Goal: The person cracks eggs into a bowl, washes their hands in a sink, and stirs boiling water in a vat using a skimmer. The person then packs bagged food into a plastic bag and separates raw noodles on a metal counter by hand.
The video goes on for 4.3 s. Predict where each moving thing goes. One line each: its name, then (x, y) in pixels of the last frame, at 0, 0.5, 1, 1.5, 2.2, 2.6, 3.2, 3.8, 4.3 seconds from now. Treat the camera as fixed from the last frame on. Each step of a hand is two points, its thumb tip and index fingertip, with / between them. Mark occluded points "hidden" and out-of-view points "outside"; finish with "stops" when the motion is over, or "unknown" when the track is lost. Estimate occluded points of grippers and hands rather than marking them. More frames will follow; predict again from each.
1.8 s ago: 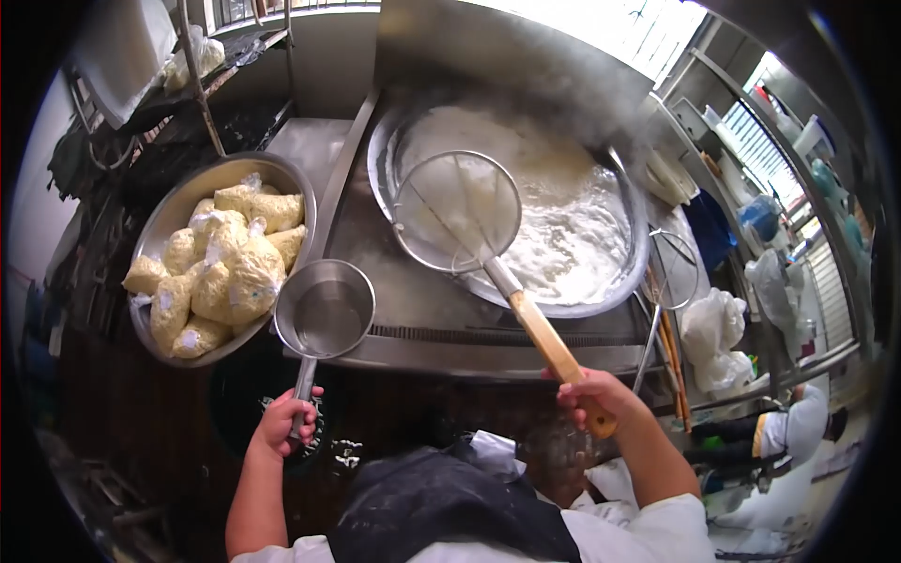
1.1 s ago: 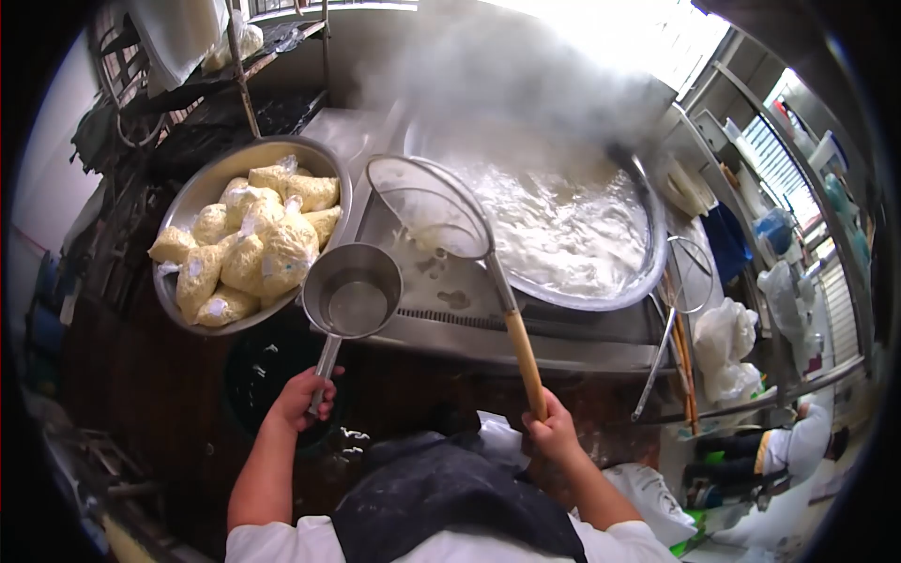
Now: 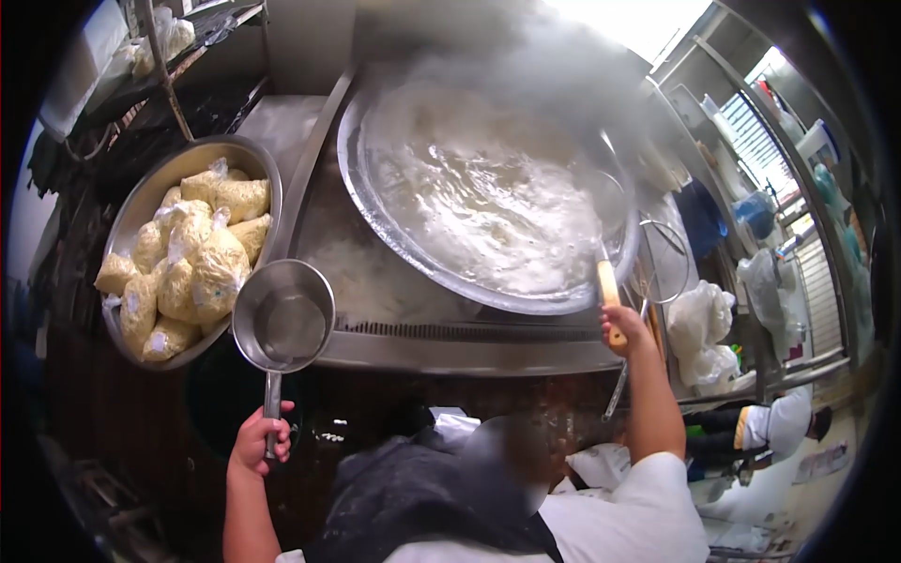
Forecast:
mesh skimmer with wooden handle: (601, 246) (499, 266) (441, 280) (443, 265) (644, 150) (560, 170) (473, 141) (415, 224) (407, 272)
right hand: (603, 305)/(603, 305) (548, 374)/(532, 359) (493, 440)/(499, 412) (503, 434)/(510, 402) (618, 227)/(622, 225) (557, 214)/(555, 216) (474, 185)/(479, 187) (468, 360)/(456, 341) (475, 428)/(482, 399)

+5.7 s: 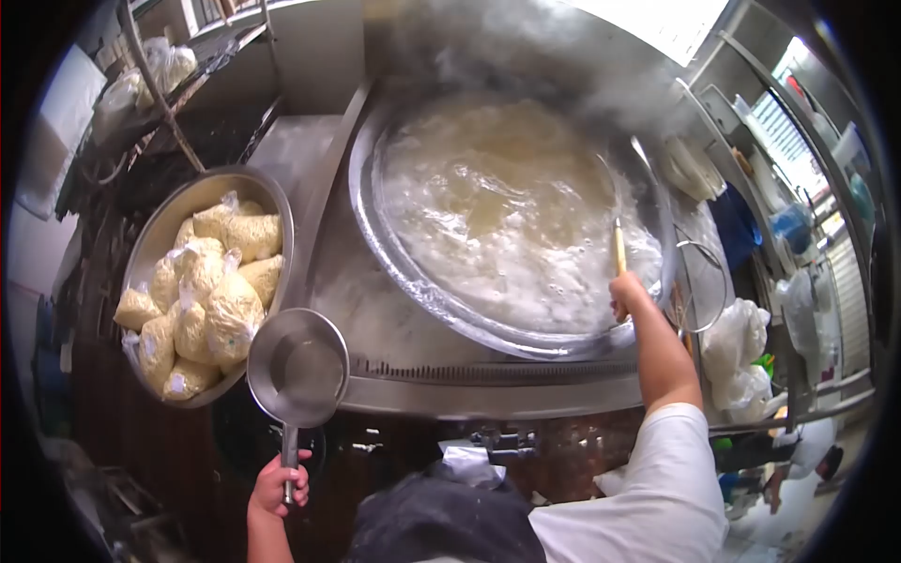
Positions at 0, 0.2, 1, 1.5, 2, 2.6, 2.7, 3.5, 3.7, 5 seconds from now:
mesh skimmer with wooden handle: (617, 220) (582, 221) (477, 296) (460, 327) (408, 321) (455, 269) (526, 226) (594, 225) (563, 234) (429, 314)
right hand: (616, 285)/(614, 286) (592, 281)/(591, 282) (551, 392)/(526, 382) (507, 493)/(504, 463) (510, 494)/(515, 458) (527, 472)/(541, 438) (569, 434)/(591, 406) (610, 291)/(609, 286) (589, 312)/(591, 304) (503, 486)/(513, 451)

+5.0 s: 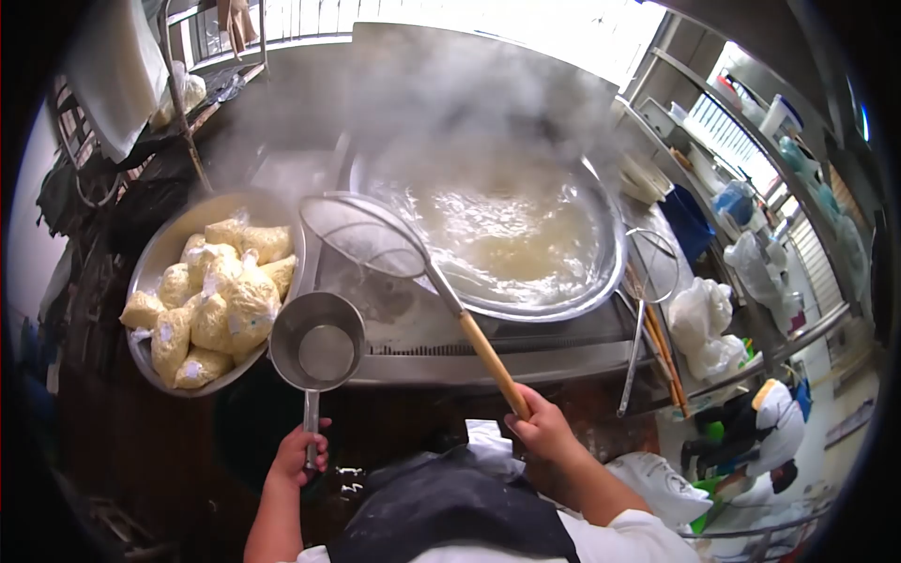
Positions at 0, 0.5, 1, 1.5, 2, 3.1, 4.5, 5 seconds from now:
mesh skimmer with wooden handle: (432, 272) (600, 184) (527, 181) (465, 195) (446, 233) (468, 263) (497, 283) (453, 282)
right hand: (509, 414)/(512, 382) (588, 275)/(592, 272) (533, 224)/(531, 228) (470, 233)/(473, 235) (487, 312)/(474, 307) (532, 409)/(535, 381) (556, 347)/(542, 348) (499, 426)/(502, 405)

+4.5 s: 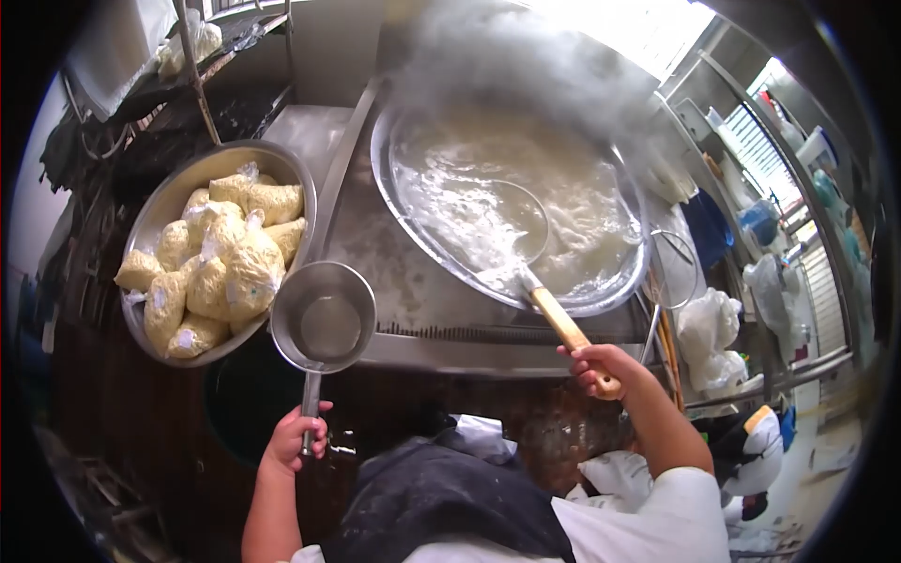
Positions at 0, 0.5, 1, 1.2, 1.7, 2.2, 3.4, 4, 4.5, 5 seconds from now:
mesh skimmer with wooden handle: (525, 274) (478, 267) (464, 249) (562, 183) (636, 178) (531, 171) (467, 251) (462, 265) (638, 188) (579, 175)
right hand: (578, 352)/(562, 349) (509, 426)/(513, 403) (517, 408)/(525, 379) (566, 349)/(578, 325) (628, 240)/(631, 237) (536, 219)/(536, 220) (508, 412)/(507, 389) (521, 422)/(522, 393) (612, 294)/(617, 291) (579, 224)/(576, 226)

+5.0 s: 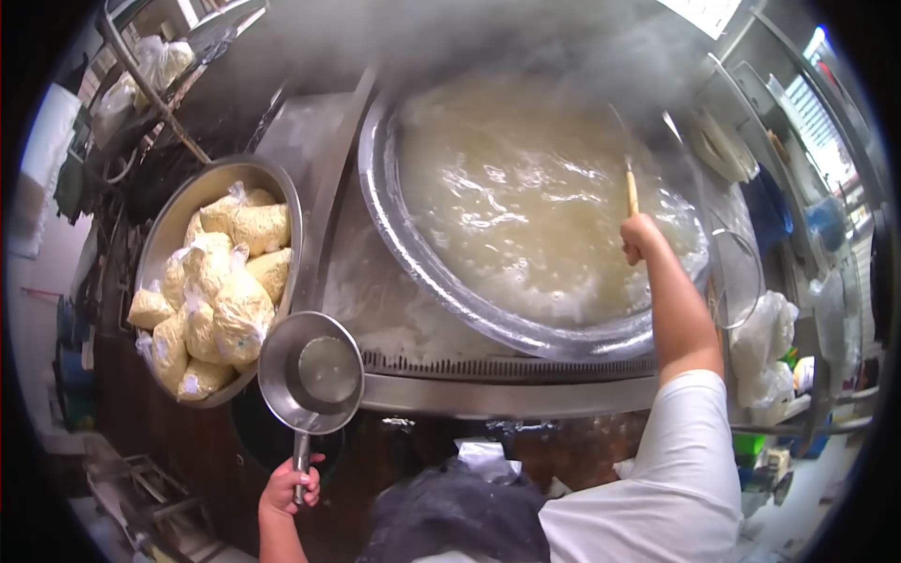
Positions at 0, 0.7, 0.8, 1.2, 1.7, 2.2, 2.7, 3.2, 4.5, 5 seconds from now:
mesh skimmer with wooden handle: (628, 163) (491, 181) (470, 187) (464, 278) (444, 317) (460, 328) (699, 188) (707, 137) (452, 253) (434, 326)
right hand: (628, 229)/(625, 229) (506, 246)/(500, 241) (498, 272)/(489, 265) (510, 436)/(504, 413) (504, 484)/(511, 459) (526, 490)/(536, 465) (654, 344)/(662, 330) (695, 221)/(704, 215) (515, 410)/(511, 384) (509, 495)/(519, 463)

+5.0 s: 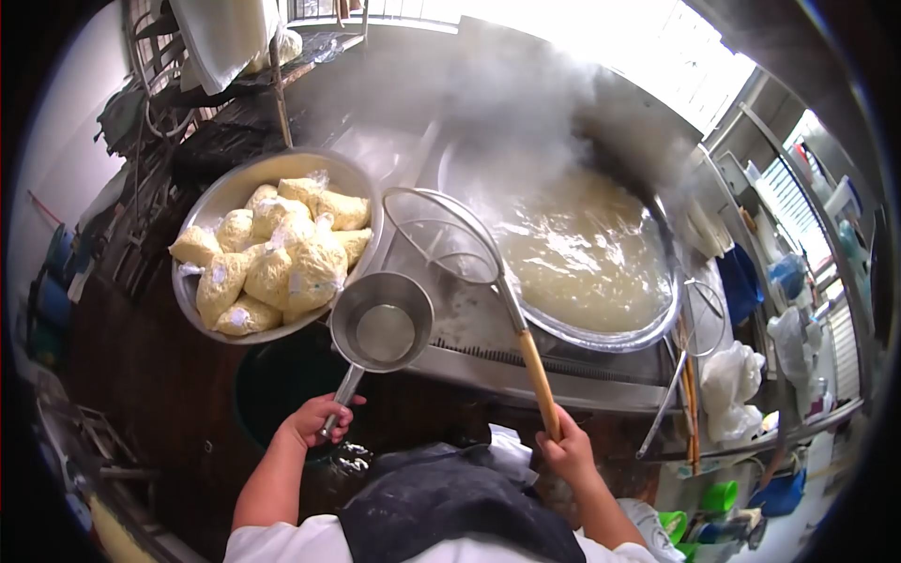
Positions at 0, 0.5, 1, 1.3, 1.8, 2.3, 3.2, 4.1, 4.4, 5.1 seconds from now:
mesh skimmer with wooden handle: (503, 284) (543, 259) (690, 233) (638, 242) (573, 244) (538, 266) (522, 304) (692, 248) (624, 253) (548, 274)
right hand: (542, 431)/(552, 397) (570, 412)/(582, 387) (669, 302)/(672, 305) (629, 296)/(629, 295) (578, 296)/(581, 298) (581, 340)/(565, 336) (563, 456)/(567, 432) (674, 310)/(676, 309) (620, 306)/(616, 306) (580, 335)/(570, 334)

